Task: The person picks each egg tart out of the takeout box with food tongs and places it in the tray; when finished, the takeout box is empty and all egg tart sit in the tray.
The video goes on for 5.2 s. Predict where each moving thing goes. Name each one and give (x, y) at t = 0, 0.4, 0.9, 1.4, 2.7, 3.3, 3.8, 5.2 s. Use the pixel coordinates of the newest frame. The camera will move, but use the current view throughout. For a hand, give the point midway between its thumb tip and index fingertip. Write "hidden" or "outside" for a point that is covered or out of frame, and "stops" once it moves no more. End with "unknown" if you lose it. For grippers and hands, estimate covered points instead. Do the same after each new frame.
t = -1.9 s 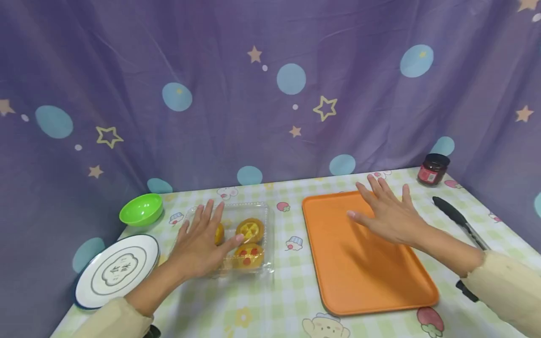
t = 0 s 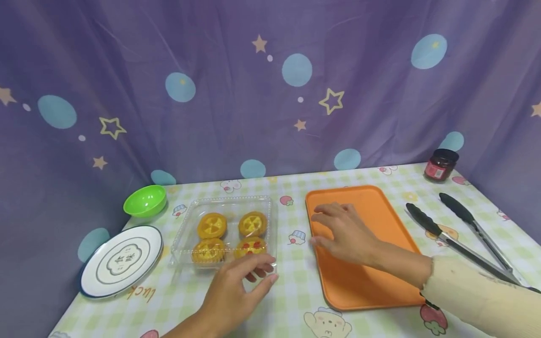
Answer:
left hand: (271, 271) (275, 280) (272, 276) (262, 267) (262, 264) (261, 263) stops
right hand: (304, 231) (292, 239) (279, 251) (271, 257) (270, 259) (270, 261) (267, 263) (262, 256)

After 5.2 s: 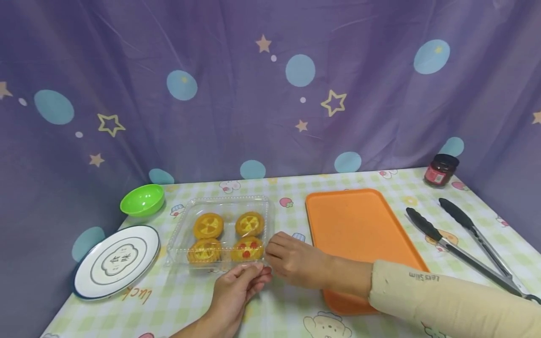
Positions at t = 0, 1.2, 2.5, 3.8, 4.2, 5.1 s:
clear plastic takeout box with hinged lid: (222, 233) (222, 232) (222, 215) (226, 207) (225, 206) (227, 221)
right hand: (262, 259) (261, 258) (259, 166) (259, 135) (259, 133) (269, 136)

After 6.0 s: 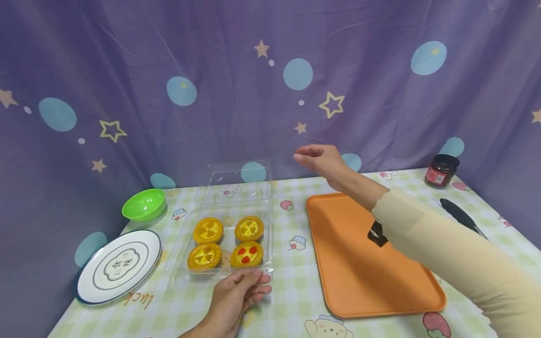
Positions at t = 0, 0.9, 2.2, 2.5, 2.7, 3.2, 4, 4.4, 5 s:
metal food tongs with black tips: (469, 227) (469, 227) (469, 227) (469, 227) (469, 227) (479, 250) (471, 232) (459, 224) (409, 210)
right hand: (289, 155) (349, 185) (455, 229) (456, 235) (461, 239) (463, 243) (459, 223) (438, 212) (391, 204)

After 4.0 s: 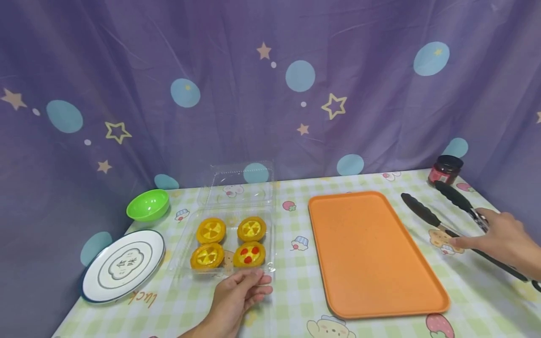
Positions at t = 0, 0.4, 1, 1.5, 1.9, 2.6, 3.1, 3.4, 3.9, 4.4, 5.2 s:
metal food tongs with black tips: (467, 231) (452, 221) (405, 208) (388, 207) (369, 208) (336, 207) (318, 209) (307, 210) (296, 213) (288, 214) (280, 220)
left hand: (259, 271) (255, 274) (194, 230) (161, 240) (171, 248) stops
right hand: (462, 225) (441, 213) (394, 205) (379, 204) (362, 203) (328, 205) (308, 208) (297, 212) (284, 217) (277, 219) (276, 227)

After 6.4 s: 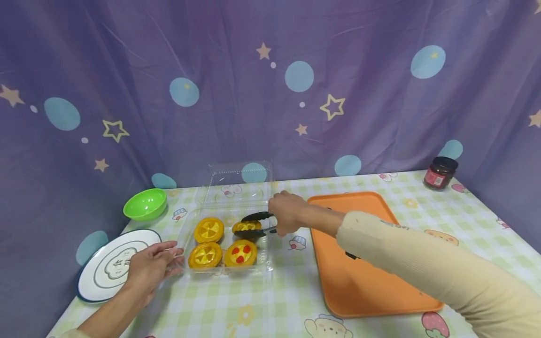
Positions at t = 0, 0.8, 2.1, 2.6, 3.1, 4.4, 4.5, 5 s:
metal food tongs with black tips: (279, 222) (280, 215) (347, 204) (367, 209) (370, 214) (355, 207) (350, 206) (319, 207)
egg tart with yellow topping: (247, 228) (243, 220) (308, 201) (327, 207) (330, 212) stops
right hand: (272, 223) (274, 222) (338, 206) (356, 212) (358, 216) (345, 208) (340, 207) (312, 209)

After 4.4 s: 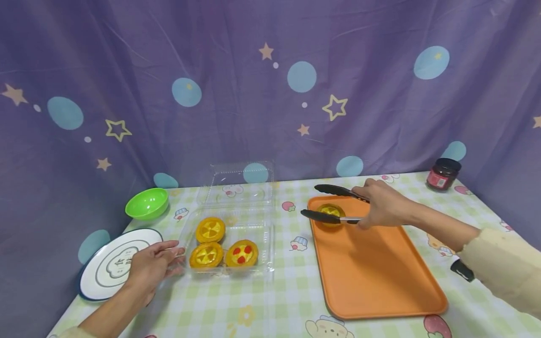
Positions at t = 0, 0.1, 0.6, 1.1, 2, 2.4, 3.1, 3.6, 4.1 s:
metal food tongs with black tips: (357, 208) (352, 207) (321, 208) (299, 212) (286, 227) (281, 232) (276, 242) (279, 240) (285, 224)
egg tart with red berries: (242, 253) (242, 253) (242, 253) (242, 253) (242, 253) (242, 253) (236, 254) (235, 251) (239, 229)
right hand: (347, 209) (342, 208) (314, 209) (291, 213) (277, 233) (276, 237) (271, 246) (267, 241) (273, 225)

